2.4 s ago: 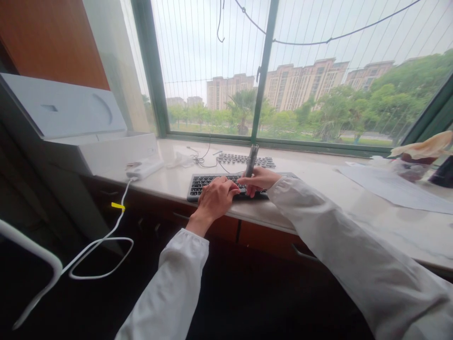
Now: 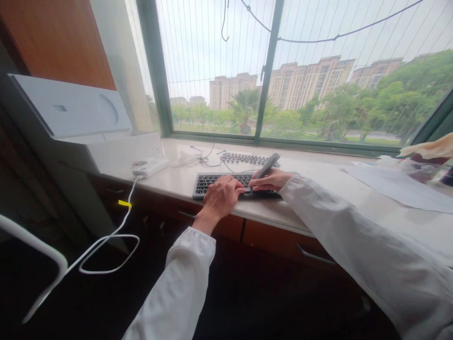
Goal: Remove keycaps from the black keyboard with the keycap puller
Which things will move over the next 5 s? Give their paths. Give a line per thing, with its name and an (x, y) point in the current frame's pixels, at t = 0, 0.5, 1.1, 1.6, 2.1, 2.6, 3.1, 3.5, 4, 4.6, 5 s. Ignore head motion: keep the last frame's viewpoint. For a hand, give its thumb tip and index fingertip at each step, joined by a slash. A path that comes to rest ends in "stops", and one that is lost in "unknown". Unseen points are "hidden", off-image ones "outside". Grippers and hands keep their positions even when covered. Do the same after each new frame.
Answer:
dark gray keycap puller: (266, 168) (267, 164) (266, 165) (268, 166) (266, 163) (258, 162) (258, 161) (259, 161) (258, 162) (261, 164) (267, 166)
right hand: (249, 182)/(253, 177) (249, 167)/(251, 179) (248, 172)/(259, 180) (248, 175)/(261, 181) (246, 172)/(258, 178) (245, 171)/(254, 182) (248, 170)/(254, 184) (248, 171)/(254, 185) (248, 172)/(253, 184) stops

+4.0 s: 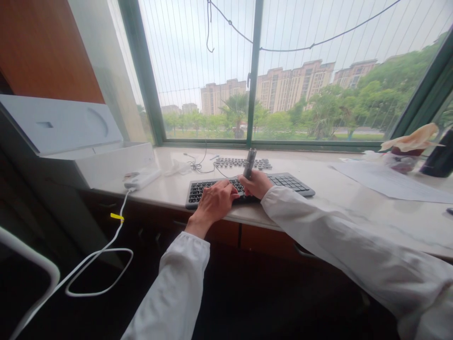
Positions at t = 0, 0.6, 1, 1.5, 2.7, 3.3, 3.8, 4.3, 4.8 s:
dark gray keycap puller: (248, 166) (251, 168) (257, 170) (263, 174) (252, 171) (248, 170) (245, 169) (249, 169) (248, 157)
right hand: (240, 178)/(245, 189) (241, 180)/(246, 189) (240, 180)/(246, 187) (244, 182)/(249, 186) (241, 182)/(245, 179) (241, 186)/(243, 183) (236, 167)/(243, 170) (237, 186)/(245, 188) (236, 168)/(243, 175)

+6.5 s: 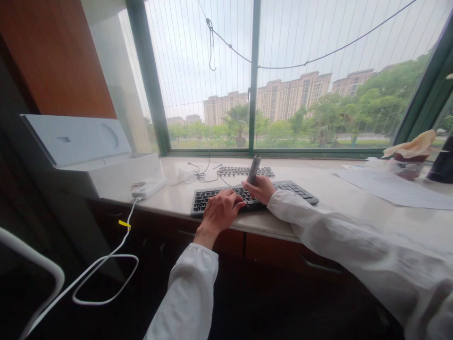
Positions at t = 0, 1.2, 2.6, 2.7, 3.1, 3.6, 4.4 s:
dark gray keycap puller: (253, 172) (259, 180) (263, 180) (263, 182) (262, 181) (251, 177) (251, 177)
right hand: (242, 183)/(251, 193) (242, 196)/(249, 195) (245, 195)/(255, 197) (244, 195)/(253, 197) (244, 192)/(252, 195) stops

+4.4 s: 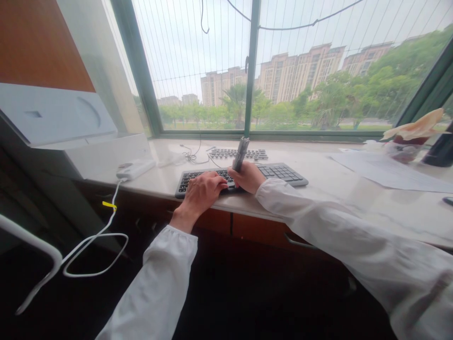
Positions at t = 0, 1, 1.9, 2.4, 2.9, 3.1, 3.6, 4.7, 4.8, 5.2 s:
dark gray keycap puller: (239, 157) (238, 159) (238, 162) (240, 161) (246, 153) (245, 155) (243, 158) (253, 159) (253, 159) (257, 166)
right hand: (231, 172)/(237, 180) (229, 169)/(234, 176) (230, 168)/(233, 176) (231, 167)/(235, 175) (235, 160)/(238, 168) (236, 167)/(240, 177) (230, 171)/(238, 186) (235, 165)/(238, 175) (234, 168)/(239, 174) (239, 171)/(241, 174)

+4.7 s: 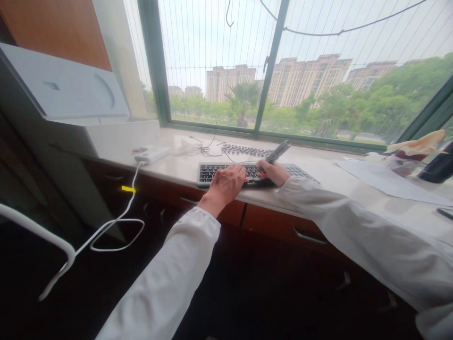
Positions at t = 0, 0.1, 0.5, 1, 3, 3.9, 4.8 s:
dark gray keycap puller: (275, 156) (274, 156) (278, 163) (285, 170) (280, 167) (279, 167) (276, 165)
right hand: (255, 160)/(257, 170) (254, 163)/(258, 169) (258, 166)/(260, 169) (263, 169)/(264, 172) (261, 169)/(263, 171) stops

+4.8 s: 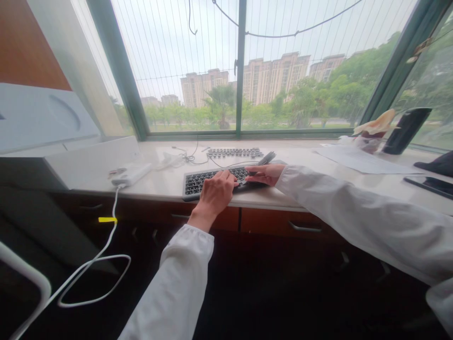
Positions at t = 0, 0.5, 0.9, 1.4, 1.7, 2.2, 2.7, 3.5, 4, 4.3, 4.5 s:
dark gray keycap puller: (261, 163) (257, 162) (255, 159) (248, 155) (249, 155) (238, 155) (232, 158) stops
left hand: (237, 183)/(235, 182) (236, 182)/(234, 182) (237, 182)/(236, 182) (236, 182)/(235, 181) (236, 183)/(234, 182) (235, 185)/(234, 182) (233, 186)/(230, 183) (235, 184)/(227, 184) (235, 183)/(229, 182) (222, 186)/(221, 185) (220, 187)/(219, 185)
right hand: (245, 169)/(247, 171) (241, 168)/(244, 168) (238, 167)/(241, 169) (234, 165)/(238, 169) (234, 162)/(237, 170) (225, 172)/(234, 176) (226, 171)/(234, 180) (229, 169)/(229, 174) (231, 163)/(232, 169) stops

